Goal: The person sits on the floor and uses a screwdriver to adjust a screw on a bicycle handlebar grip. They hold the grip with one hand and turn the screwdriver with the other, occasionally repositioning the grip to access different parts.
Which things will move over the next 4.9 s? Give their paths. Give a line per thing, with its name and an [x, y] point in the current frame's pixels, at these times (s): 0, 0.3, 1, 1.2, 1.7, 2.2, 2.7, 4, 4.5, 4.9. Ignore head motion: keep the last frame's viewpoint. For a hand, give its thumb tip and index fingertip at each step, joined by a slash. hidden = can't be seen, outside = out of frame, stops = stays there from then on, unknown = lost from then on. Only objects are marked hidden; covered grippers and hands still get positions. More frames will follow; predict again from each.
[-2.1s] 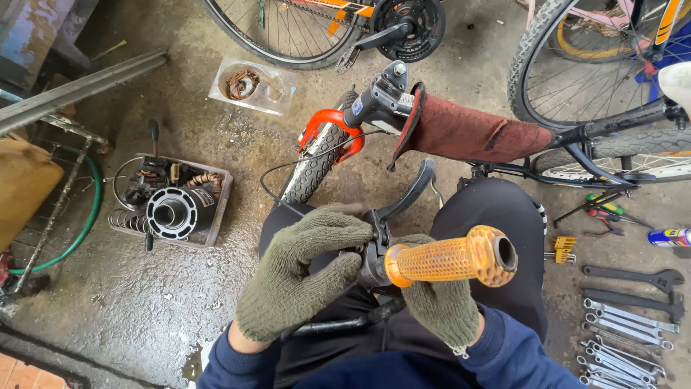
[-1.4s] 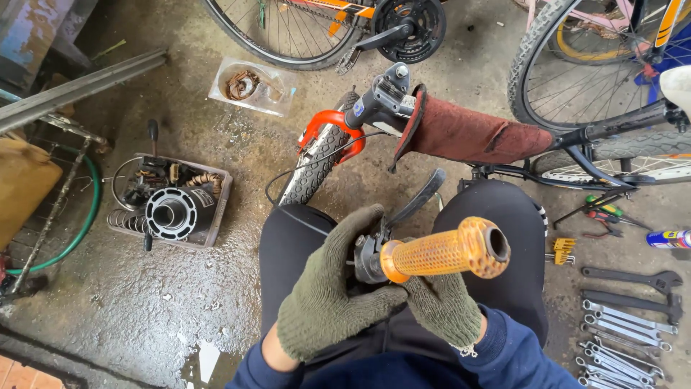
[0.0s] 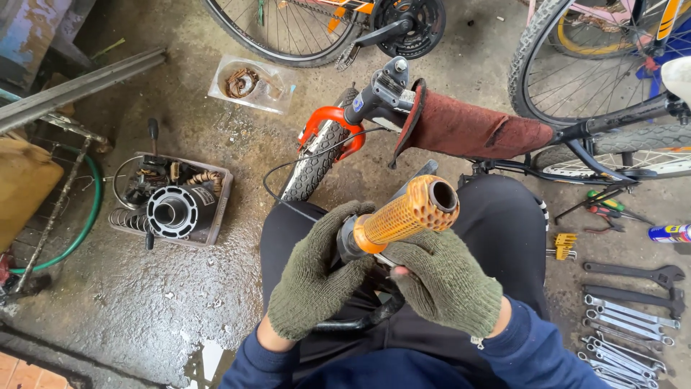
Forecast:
black handlebar with orange grips and brake lever: [354, 238] [354, 237] [356, 231] [355, 230] [355, 234] [360, 234] [360, 231] [364, 230] [364, 230] [377, 247]
silver L-shaped hex key: [387, 260] [450, 204] [448, 189] [382, 247] [384, 251] [400, 248] [456, 234] [388, 251] [388, 249] [407, 253]
right hand: [397, 270]/[383, 250] [396, 261]/[374, 239] [395, 252]/[382, 225] [386, 256]/[383, 235] [386, 266]/[383, 248] [411, 253]/[400, 240] [401, 270]/[385, 248] [394, 262]/[392, 246] [388, 262]/[388, 248] [403, 260]/[401, 244]

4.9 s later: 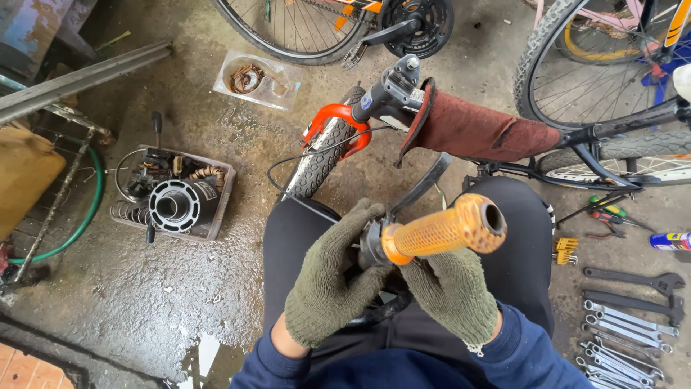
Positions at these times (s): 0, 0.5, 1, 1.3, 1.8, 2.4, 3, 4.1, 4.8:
black handlebar with orange grips and brake lever: [380, 244] [387, 263] [408, 250] [423, 256] [412, 249] [408, 252] [405, 250] [401, 251] [396, 249]
silver L-shaped hex key: [411, 251] [438, 257] [468, 263] [464, 265] [457, 267] hidden hidden hidden hidden
left hand: [383, 271]/[374, 211] [393, 293]/[388, 199] [396, 265]/[385, 186] [398, 288]/[391, 207] [381, 262]/[391, 228] [377, 266]/[381, 230] [373, 268]/[374, 238] [362, 273]/[375, 254] [362, 256]/[378, 249]
right hand: [405, 257]/[404, 241] [407, 268]/[407, 251] [428, 284]/[450, 211] [436, 255]/[421, 231] [421, 255]/[418, 227] [411, 263]/[414, 233] [405, 262]/[413, 239] [401, 269]/[405, 232] [392, 263]/[402, 228]

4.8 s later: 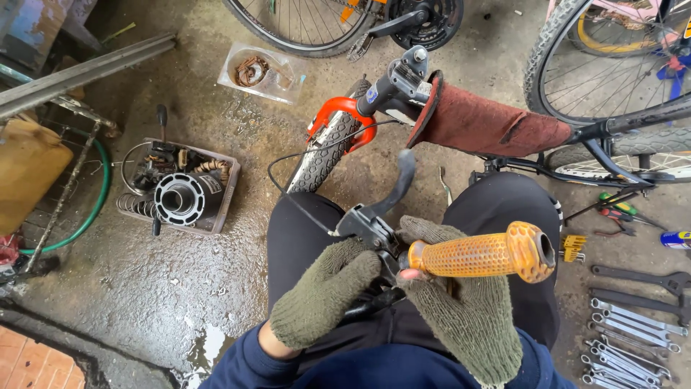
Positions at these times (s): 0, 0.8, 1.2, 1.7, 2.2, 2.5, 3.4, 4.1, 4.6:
black handlebar with orange grips and brake lever: [405, 259] [402, 255] [390, 259] [412, 214] [395, 197] [390, 191] [360, 182] [387, 180] [407, 194]
silver L-shaped hex key: hidden hidden hidden hidden hidden hidden hidden [429, 205] [509, 180]
left hand: [369, 264]/[386, 256] [374, 262]/[380, 269] [374, 276]/[387, 245] [400, 193]/[421, 210] [419, 238]/[388, 172] [399, 214]/[384, 167] [367, 208]/[374, 167] [391, 206]/[401, 192] [418, 215]/[417, 188]
right hand: [400, 275]/[412, 239] [398, 268]/[401, 225] [372, 279]/[393, 235] [451, 229]/[449, 166] [424, 195]/[427, 161] [422, 189]/[422, 151] [426, 171]/[413, 132] [423, 219]/[437, 205] [457, 212]/[431, 207]

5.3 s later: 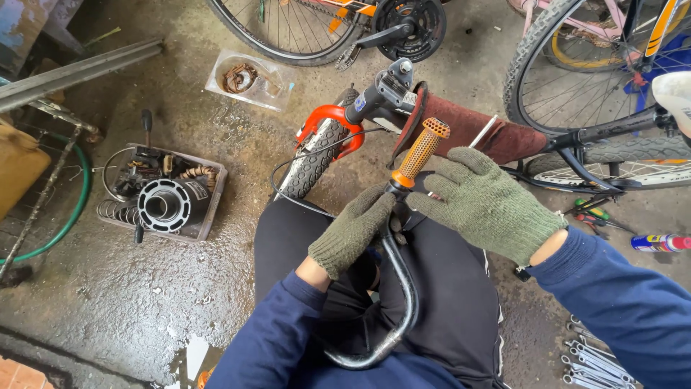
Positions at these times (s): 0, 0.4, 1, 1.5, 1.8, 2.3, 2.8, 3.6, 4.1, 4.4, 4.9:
black handlebar with orange grips and brake lever: [397, 191] [400, 193] [403, 191] [403, 189] [403, 193] [406, 197] [407, 196] [405, 195] [451, 119] [476, 4] [396, 171]
silver L-shaped hex key: [466, 149] [475, 160] [486, 202] [413, 201] [410, 217] [485, 197] [485, 177] [413, 211] [488, 135] [546, 3] [483, 125]
left hand: [400, 202]/[402, 188] [397, 198]/[406, 191] [391, 190]/[402, 184] [401, 203]/[408, 198] [390, 228]/[403, 191] [401, 195]/[408, 199] [407, 196]/[413, 197] [399, 212]/[412, 192] [444, 124]/[452, 76] [469, 14]/outside [380, 150]/[382, 126]
right hand: [441, 198]/[415, 195] [410, 212]/[416, 200] [414, 208]/[420, 207] [416, 213]/[414, 216] [411, 224]/[414, 210] [435, 217]/[418, 204] [432, 215]/[420, 211] [416, 221]/[417, 216] [488, 139]/[499, 119] [536, 33]/outside [427, 163]/[426, 146]

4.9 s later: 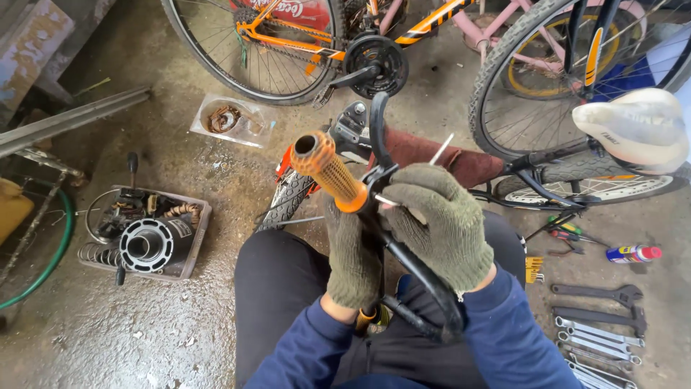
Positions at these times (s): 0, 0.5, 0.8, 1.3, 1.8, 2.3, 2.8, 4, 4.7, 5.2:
black handlebar with orange grips and brake lever: [363, 207] [361, 224] [344, 240] [351, 249] [362, 257] [366, 254] [365, 245] [363, 245] [368, 248] [365, 239]
silver L-shaped hex key: [429, 165] [418, 179] [416, 197] [428, 220] [443, 222] [461, 215] [459, 207] [433, 178] [455, 237] [493, 249]
left hand: [345, 189]/[349, 168] [351, 235]/[337, 206] [325, 263]/[311, 221] [363, 266]/[346, 222] [374, 284]/[363, 229] [374, 282]/[366, 229] [370, 273]/[361, 234] [360, 264]/[367, 226] [365, 275]/[366, 239] [361, 259]/[365, 224]
right hand: [385, 200]/[382, 186] [377, 217]/[379, 200] [360, 236]/[359, 225] [376, 266]/[419, 230] [424, 243]/[406, 250] [416, 267]/[401, 271] [435, 317]/[418, 305] [406, 262]/[402, 251] [428, 264]/[407, 266] [411, 282]/[406, 274]

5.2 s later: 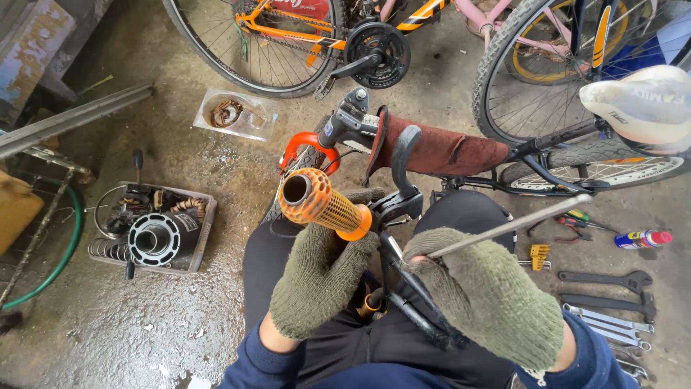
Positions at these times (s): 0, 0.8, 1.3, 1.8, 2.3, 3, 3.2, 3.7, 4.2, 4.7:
black handlebar with orange grips and brake lever: [369, 224] [371, 224] [373, 226] [372, 232] [371, 237] [369, 229] [369, 225] [371, 209] stops
silver L-shaped hex key: [499, 229] [330, 262] [428, 184] [468, 185] [441, 203] [437, 232] [390, 259] [376, 178] [373, 194] [392, 154]
left hand: [366, 244]/[369, 209] [373, 254]/[372, 220] [372, 247]/[368, 222] [372, 256]/[366, 226] [373, 260]/[368, 216] [370, 251]/[369, 224] [371, 246]/[370, 211] [374, 228]/[370, 194] [382, 227]/[375, 199] [376, 226]/[373, 194]
right hand: [416, 265]/[412, 257] [400, 268]/[382, 240] [405, 252]/[402, 244] [422, 242]/[397, 248] [428, 224]/[415, 240] [410, 258]/[406, 239] [407, 271]/[399, 244] [396, 235]/[395, 221] [392, 231]/[398, 218] [405, 219]/[397, 189]

